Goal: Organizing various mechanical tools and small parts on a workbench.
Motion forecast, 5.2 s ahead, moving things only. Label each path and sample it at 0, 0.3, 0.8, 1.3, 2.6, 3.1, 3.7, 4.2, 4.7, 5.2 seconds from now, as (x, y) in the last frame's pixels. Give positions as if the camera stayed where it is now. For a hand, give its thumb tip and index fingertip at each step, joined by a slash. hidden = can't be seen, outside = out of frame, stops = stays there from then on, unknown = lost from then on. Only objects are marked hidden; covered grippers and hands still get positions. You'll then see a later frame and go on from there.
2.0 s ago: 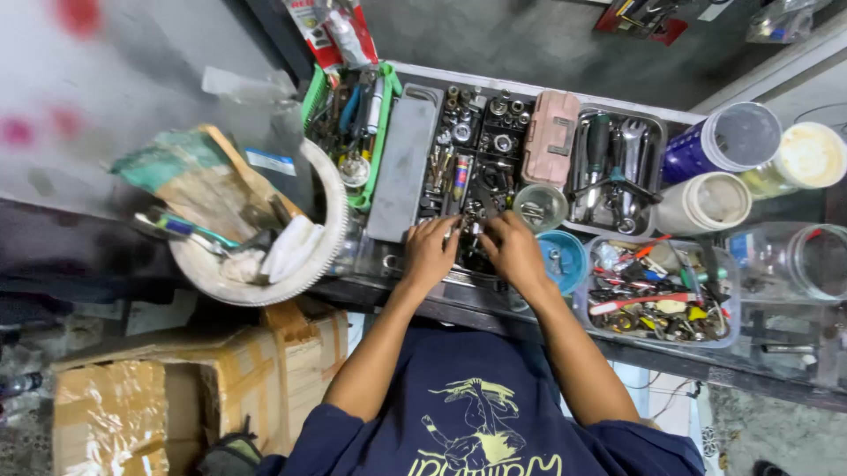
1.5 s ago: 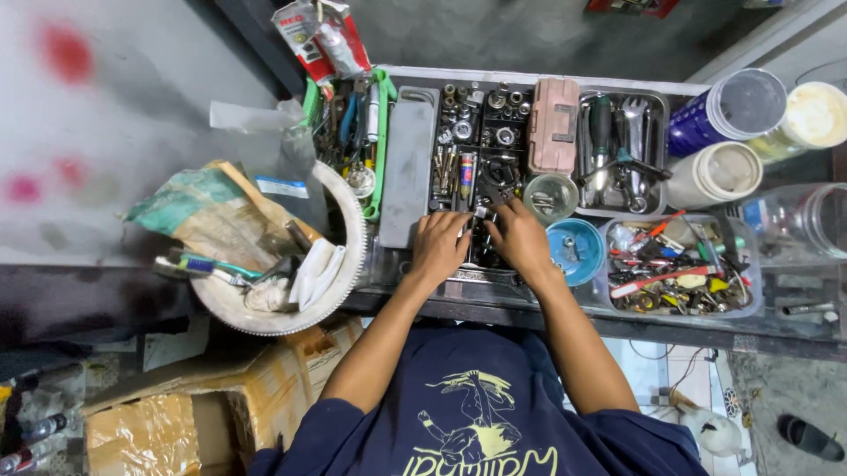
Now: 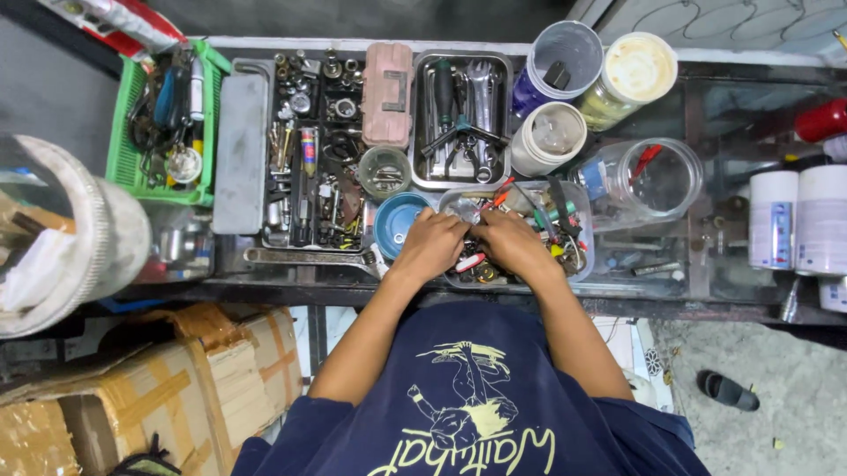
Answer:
key ring with dark keys: hidden hidden hidden (481, 214) (536, 172) (493, 187) (426, 182) (414, 188) (409, 135) (453, 42)
left hand: (460, 240)/(466, 227) (458, 243)/(469, 224) (453, 242)/(465, 227) (480, 230)/(478, 214) (459, 166)/(461, 165) (413, 173)/(418, 173) (368, 176)/(370, 177) (360, 164)/(362, 161) (394, 162)/(392, 148) (465, 71)/(470, 62)
right hand: (481, 244)/(473, 233) (481, 240)/(476, 226) (475, 253)/(471, 239) (492, 216)/(492, 205) (551, 174)/(549, 172) (517, 186)/(505, 189) (465, 181)/(457, 181) (445, 186)/(433, 184) (443, 128)/(437, 121) (475, 49)/(474, 34)

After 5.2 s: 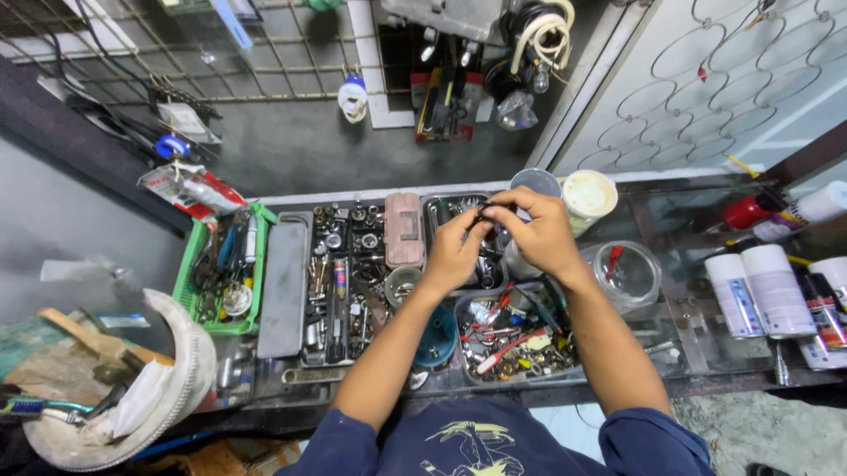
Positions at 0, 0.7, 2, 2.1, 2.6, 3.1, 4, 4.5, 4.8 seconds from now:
key ring with dark keys: (482, 209) (514, 82) (524, 83) (524, 83) hidden hidden hidden hidden hidden
left hand: (488, 223)/(489, 217) (507, 130)/(507, 119) (486, 186)/(481, 156) (483, 202)/(479, 174) (462, 288)/(457, 264) (457, 334)/(457, 317) (456, 333)/(454, 317) (466, 342)/(466, 329) (453, 342)/(459, 335)
right hand: (495, 211)/(493, 202) (531, 71)/(532, 64) (509, 179)/(518, 150) (501, 203)/(509, 174) (487, 289)/(491, 260) (477, 337)/(475, 322) (479, 336)/(477, 325) (486, 339)/(486, 327) (485, 343)/(481, 337)

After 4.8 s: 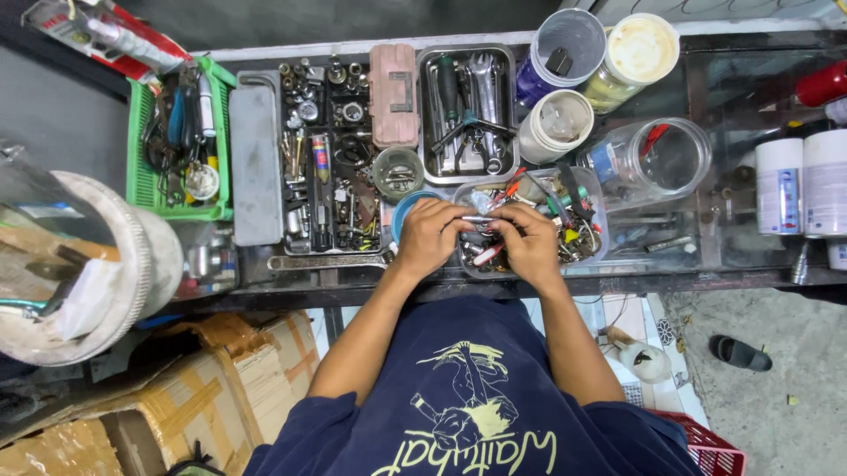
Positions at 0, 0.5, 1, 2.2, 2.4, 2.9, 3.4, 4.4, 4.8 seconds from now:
small silver metal rod: (479, 219) (473, 221) (546, 211) hidden hidden hidden hidden hidden hidden
translucent squeeze bottle with red cap: (533, 189) (533, 189) (533, 189) (533, 189) (533, 189) (533, 189) (524, 186) (530, 192) (506, 186)
left hand: (462, 220)/(469, 213) (458, 226)/(463, 215) (533, 220)/(532, 205) (635, 187)/(635, 165) (605, 196)/(602, 174) (551, 227)/(542, 208) (526, 217)/(519, 194) (554, 212)/(543, 171) (533, 200)/(519, 171)
right hand: (497, 222)/(494, 216) (487, 226)/(488, 216) (558, 215)/(560, 206) (700, 171)/(713, 157) (682, 178)/(691, 163) (569, 208)/(577, 197) (539, 202)/(550, 178) (553, 212)/(557, 176) (554, 209)/(569, 161)

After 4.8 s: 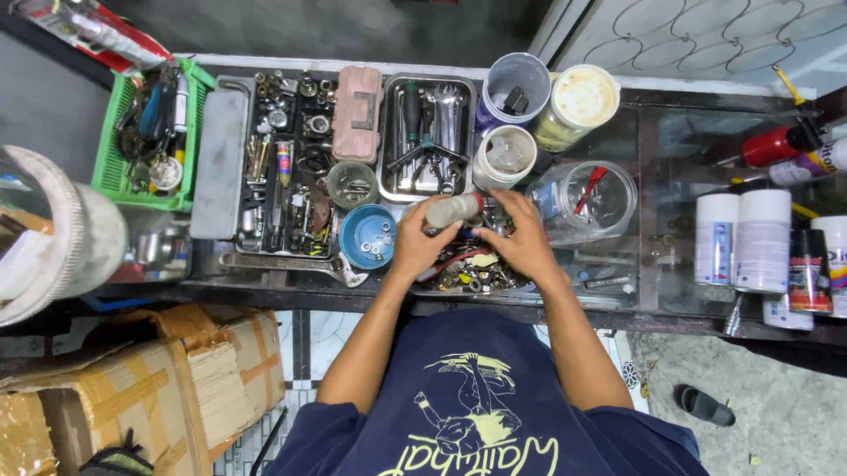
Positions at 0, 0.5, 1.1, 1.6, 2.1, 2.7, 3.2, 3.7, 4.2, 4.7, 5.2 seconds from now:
translucent squeeze bottle with red cap: (453, 210) (455, 216) (462, 213) (447, 213) (453, 210) (409, 220) (224, 254) outside outside outside outside
left hand: (458, 224)/(446, 196) (456, 236)/(449, 200) (452, 232)/(445, 197) (435, 220)/(446, 191) (456, 219)/(451, 190) (387, 238)/(373, 210) (195, 293)/(150, 261) outside outside outside outside
right hand: (475, 234)/(491, 191) (483, 228)/(482, 202) (485, 230)/(492, 191) (464, 239)/(476, 201) (474, 236)/(483, 202) (455, 216)/(456, 202) (272, 234)/(263, 219) (5, 270)/outside (6, 256)/outside outside outside

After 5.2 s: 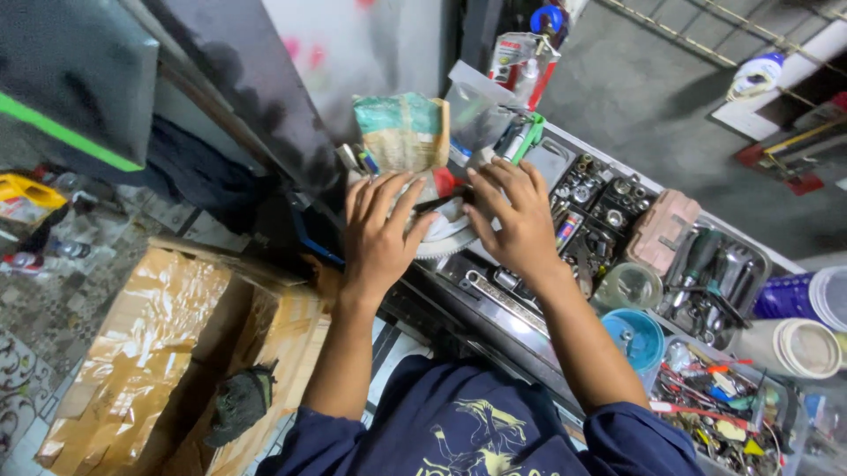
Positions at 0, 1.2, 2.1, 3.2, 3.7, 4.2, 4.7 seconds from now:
dark red handled tool: hidden hidden hidden (768, 460) outside (762, 449) (706, 418)
clear plastic bag with blue part: hidden hidden (745, 407) (745, 407) (745, 407) (732, 399) (719, 392)
left hand: (436, 215)/(421, 180) (787, 379)/(820, 356) (743, 458)/(759, 434) outside/(801, 464) outside (754, 426)/(752, 415) (714, 430)/(712, 412)
right hand: (467, 208)/(471, 172) (801, 395)/outside outside/(792, 463) (787, 471)/(786, 464) outside (789, 470)/(791, 454) (711, 396)/(721, 378)

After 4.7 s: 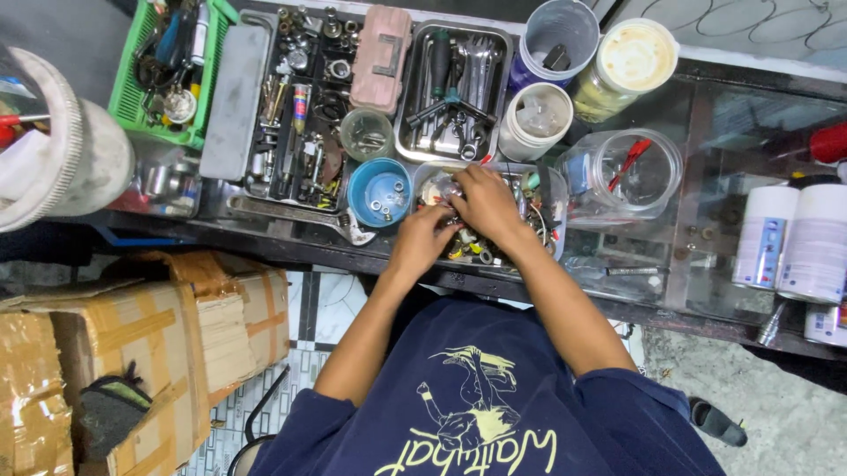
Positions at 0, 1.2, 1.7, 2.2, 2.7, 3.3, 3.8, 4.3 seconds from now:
dark red handled tool: (449, 219) (468, 225) (496, 222) (485, 224) (460, 215) hidden hidden hidden
clear plastic bag with blue part: (438, 190) (471, 191) (506, 196) (517, 184) (524, 190) (513, 144) (527, 165) (544, 138)
left hand: (457, 226)/(453, 211) (470, 239)/(470, 225) (493, 249)/(492, 236) (477, 237)/(475, 225) (471, 222)/(469, 187) (499, 185)/(501, 174) (512, 177)/(509, 164) (530, 176)/(524, 141)
right hand: (453, 197)/(457, 176) (477, 188)/(480, 180) (520, 188)/(528, 187) (577, 165)/(586, 165) (582, 166)/(587, 164) (545, 186)/(526, 160) (513, 188)/(531, 134) (537, 152)/(541, 128)

